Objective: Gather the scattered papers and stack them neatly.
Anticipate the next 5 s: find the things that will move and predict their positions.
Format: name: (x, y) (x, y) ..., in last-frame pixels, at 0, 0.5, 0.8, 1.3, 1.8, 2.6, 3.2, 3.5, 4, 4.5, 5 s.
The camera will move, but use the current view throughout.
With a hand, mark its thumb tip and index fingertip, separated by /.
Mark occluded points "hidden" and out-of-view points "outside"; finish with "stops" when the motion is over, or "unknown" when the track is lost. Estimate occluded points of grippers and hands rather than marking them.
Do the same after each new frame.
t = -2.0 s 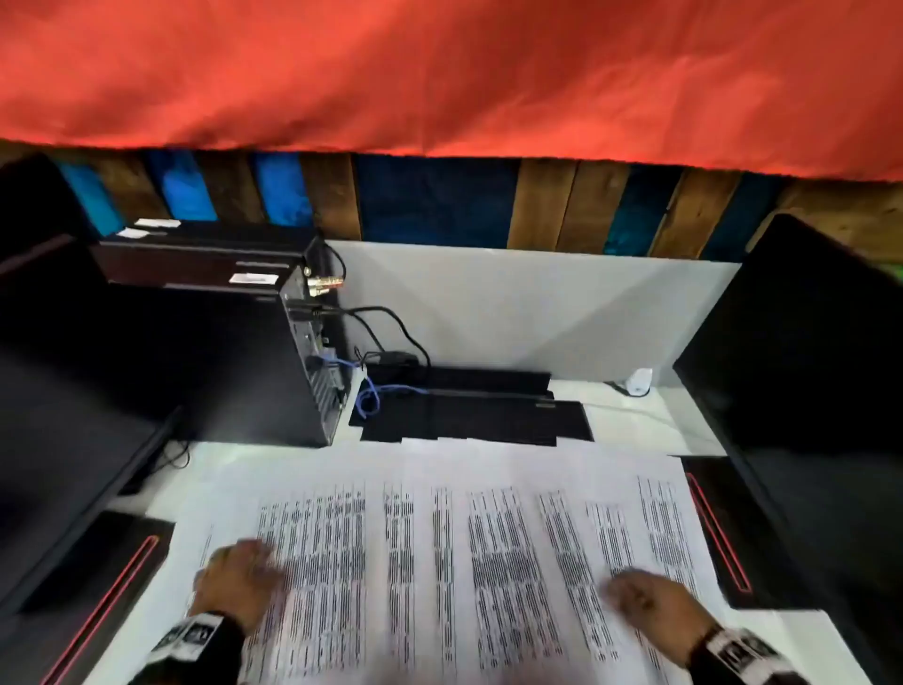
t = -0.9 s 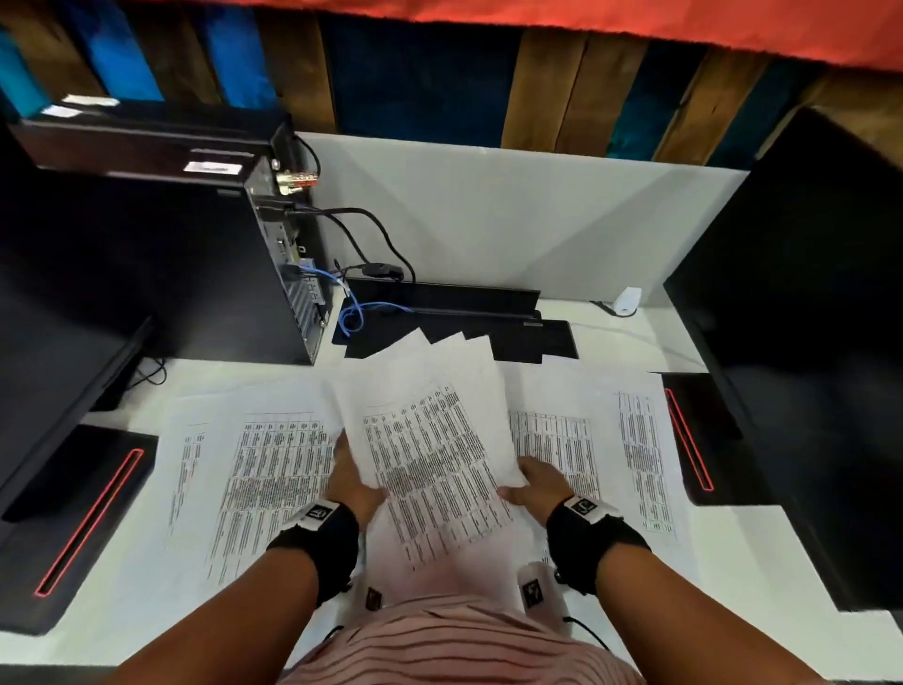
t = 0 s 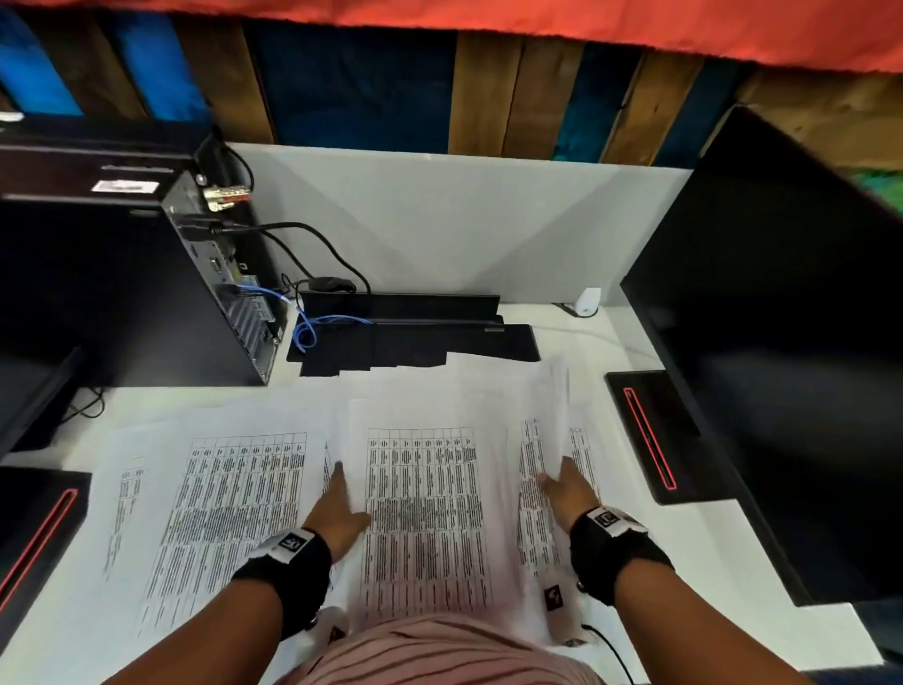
stack of printed white papers: (444, 501) (471, 509) (474, 513) (418, 517) (424, 503) (436, 441) (475, 487) (468, 492) (473, 488) (439, 492) (438, 495)
left hand: (372, 518)/(340, 462) (424, 522)/(398, 473) (282, 471)/(274, 467) (215, 529)/(139, 550) (212, 510)/(185, 495) (359, 392)/(333, 363) (401, 480)/(372, 463) (356, 488)/(357, 463) (344, 467)/(342, 449) (244, 495)/(233, 508) (272, 505)/(213, 503)
right hand: (541, 474)/(556, 464) (515, 486)/(543, 470) (525, 504)/(547, 483) (527, 503)/(548, 486) (527, 504)/(549, 487) (531, 499)/(542, 485) (542, 468)/(560, 465) (556, 494)/(566, 469) (536, 496)/(557, 469) (533, 486)/(543, 466) (537, 508)/(541, 478)

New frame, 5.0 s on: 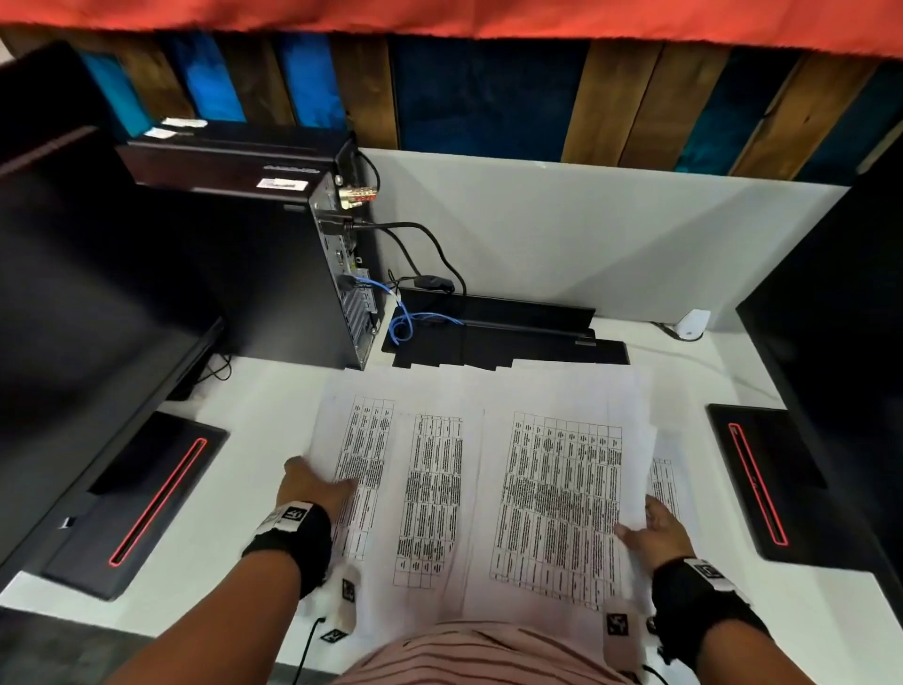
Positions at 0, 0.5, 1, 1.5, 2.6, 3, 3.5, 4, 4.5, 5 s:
stack of printed white papers: (515, 501) (514, 494) (533, 484) (526, 499) (526, 492) (528, 493) (515, 473) (529, 502) (529, 505) (502, 507)
left hand: (360, 482)/(310, 470) (355, 417)/(345, 419) (396, 334)/(376, 334) (483, 488)/(451, 456) (411, 456)/(396, 451) (364, 342)/(365, 333) (451, 436)/(436, 414) (478, 464)/(427, 446) (398, 484)/(369, 468) (410, 446)/(388, 459)
right hand: (618, 535)/(624, 504) (615, 530)/(618, 503) (617, 530)/(620, 507) (605, 494)/(624, 496) (610, 540)/(617, 514) (613, 536)/(621, 515) (616, 508)/(620, 509) (598, 499)/(614, 500) (602, 539)/(614, 509) (566, 521)/(587, 495)

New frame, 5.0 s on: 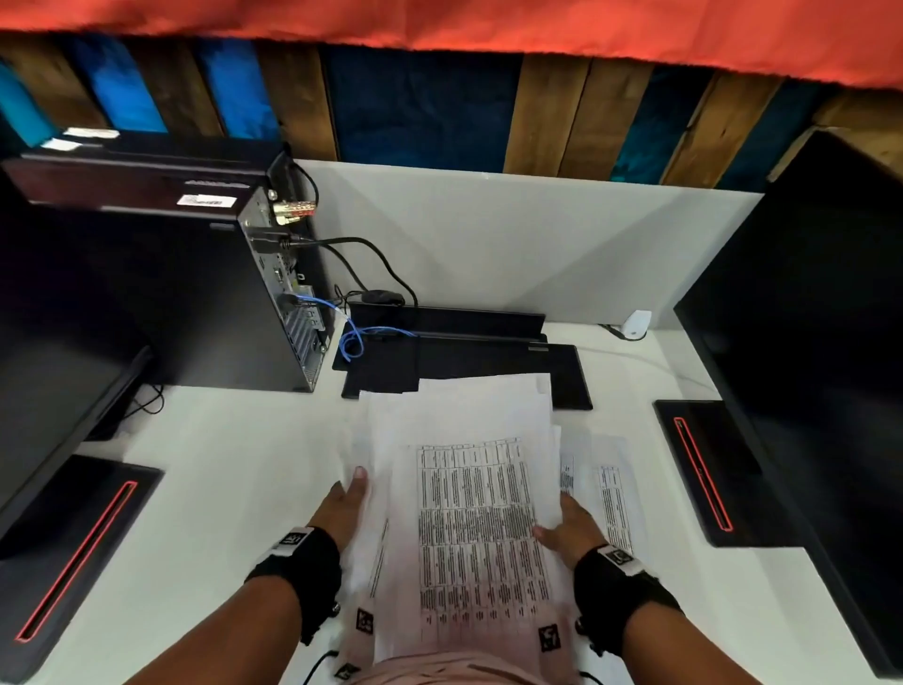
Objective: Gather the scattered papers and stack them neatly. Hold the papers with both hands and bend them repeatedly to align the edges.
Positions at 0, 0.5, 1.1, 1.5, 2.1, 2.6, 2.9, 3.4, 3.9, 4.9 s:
stack of printed white papers: (466, 523) (461, 523) (473, 520) (470, 523) (465, 516) (459, 513) (459, 495) (472, 406) (476, 416) (282, 522)
left hand: (366, 469)/(345, 483) (353, 492)/(327, 496) (398, 532)/(350, 512) (389, 531)/(336, 503) (341, 504)/(330, 503) (419, 502)/(375, 492) (420, 515)/(404, 480) (412, 444)/(398, 401) (404, 489)/(388, 425) (223, 543)/(209, 543)
right hand: (529, 530)/(549, 501) (575, 514)/(625, 507) (578, 502)/(577, 496) (657, 376)/(663, 376) (546, 492)/(582, 487) (522, 486)/(550, 489) (502, 497)/(523, 493) (530, 441)/(543, 402) (524, 467)/(544, 418) (428, 527)/(495, 486)

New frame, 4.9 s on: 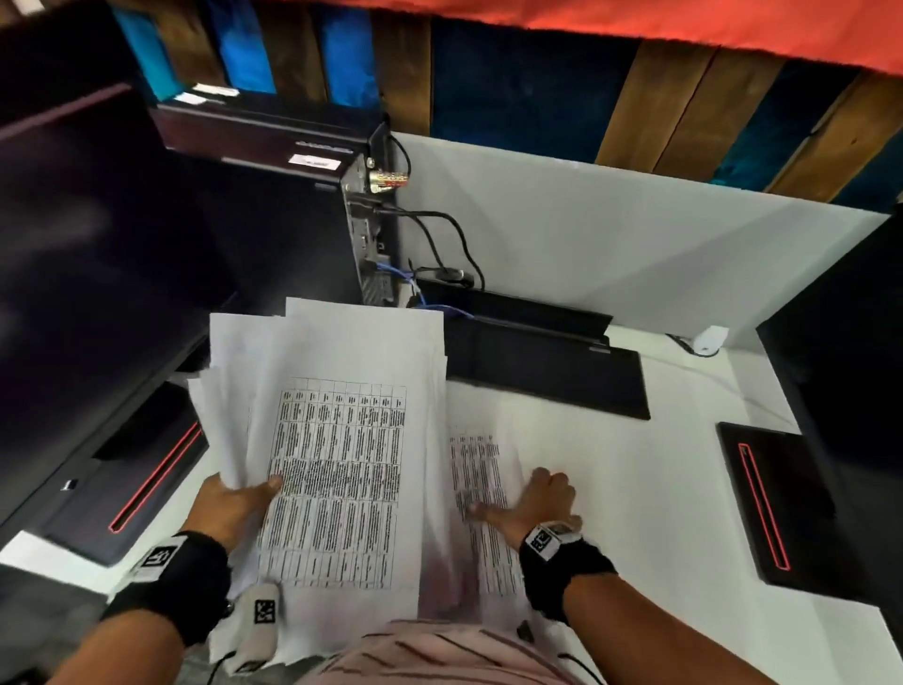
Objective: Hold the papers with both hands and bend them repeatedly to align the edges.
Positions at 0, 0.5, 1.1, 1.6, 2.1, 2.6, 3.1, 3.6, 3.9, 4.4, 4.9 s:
stack of printed white papers: (336, 473) (362, 487) (491, 497) (483, 503) (492, 501) (542, 379) (545, 386) (543, 388) (534, 387) (524, 395) (498, 390)
left hand: (284, 482)/(271, 480) (309, 490)/(285, 488) (420, 470)/(391, 455) (396, 467)/(389, 470) (445, 472)/(421, 463) (453, 417)/(444, 382) (457, 415)/(453, 367) (456, 423)/(454, 377) (456, 430)/(452, 382) (449, 423)/(444, 374) (446, 424)/(440, 361)
right hand: (469, 504)/(538, 478) (562, 456)/(562, 439) (566, 478)/(575, 477) (551, 494)/(587, 479) (532, 520)/(546, 499) (597, 438)/(647, 433) (599, 434)/(629, 380) (611, 384)/(699, 311) (617, 379)/(661, 330) (611, 366)/(671, 306) (471, 409)/(475, 330)

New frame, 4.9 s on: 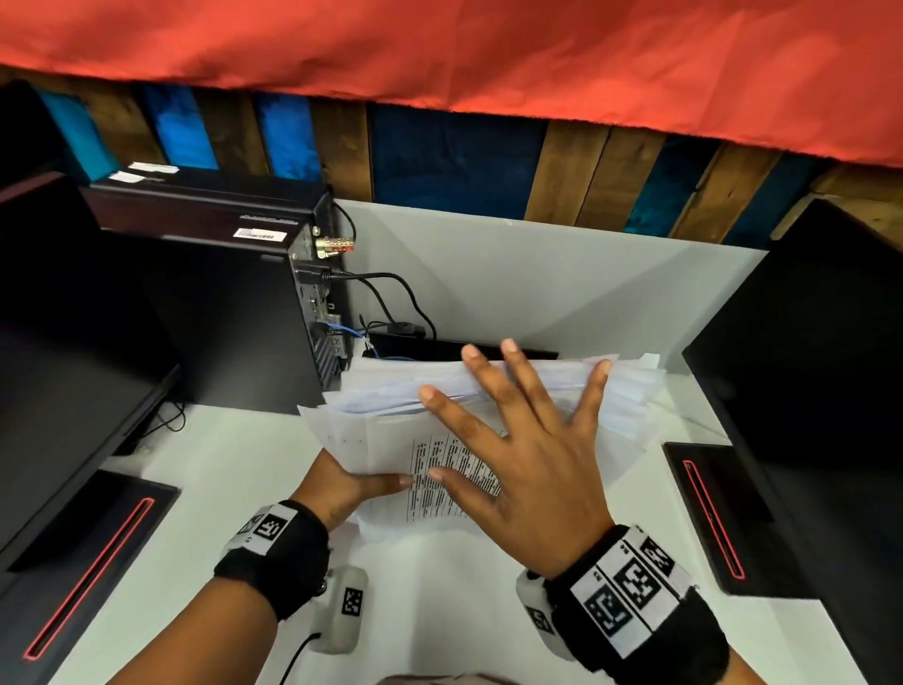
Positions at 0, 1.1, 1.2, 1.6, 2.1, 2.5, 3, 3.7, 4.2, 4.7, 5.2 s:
stack of printed white papers: (459, 441) (475, 454) (471, 449) (479, 439) (475, 460) (477, 461) (473, 461) (462, 444) (477, 435) (477, 427) (474, 428)
left hand: (411, 480)/(400, 416) (418, 478)/(407, 421) (422, 470)/(408, 413) (420, 475)/(410, 427) (415, 509)/(406, 438) (413, 520)/(409, 445) (406, 519)/(399, 448) (399, 467)/(389, 425) (412, 413)/(400, 382) (421, 356)/(393, 339) (419, 337)/(399, 347)
right hand: (433, 465)/(431, 388) (535, 485)/(545, 428) (528, 475)/(542, 417) (544, 492)/(548, 436) (534, 496)/(551, 432) (573, 445)/(604, 406) (585, 446)/(592, 397) (528, 457)/(541, 419) (549, 429)/(557, 403) (548, 407)/(578, 357) (544, 415)/(557, 379)

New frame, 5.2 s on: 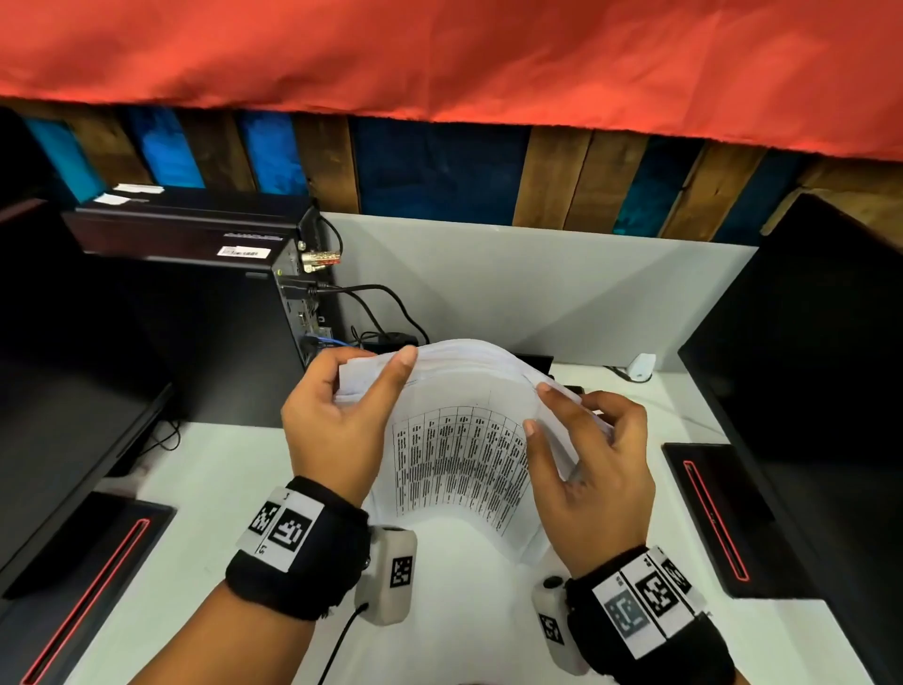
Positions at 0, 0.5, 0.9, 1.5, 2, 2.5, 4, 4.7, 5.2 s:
stack of printed white papers: (460, 441) (456, 445) (454, 449) (450, 449) (463, 459) (461, 462) (472, 450) (469, 452) (480, 445)
left hand: (400, 352)/(382, 361) (381, 353)/(367, 360) (373, 354)/(357, 372) (360, 377)/(354, 375) (386, 482)/(385, 397) (407, 484)/(401, 414) (418, 437)/(401, 387) (368, 378)/(375, 372) (412, 439)/(390, 378)
right hand: (531, 425)/(543, 388) (538, 429)/(556, 396) (531, 427)/(550, 395) (520, 427)/(544, 392) (526, 486)/(537, 401) (524, 474)/(536, 429) (545, 428)/(629, 359) (545, 438)/(567, 406) (582, 454)/(624, 401)

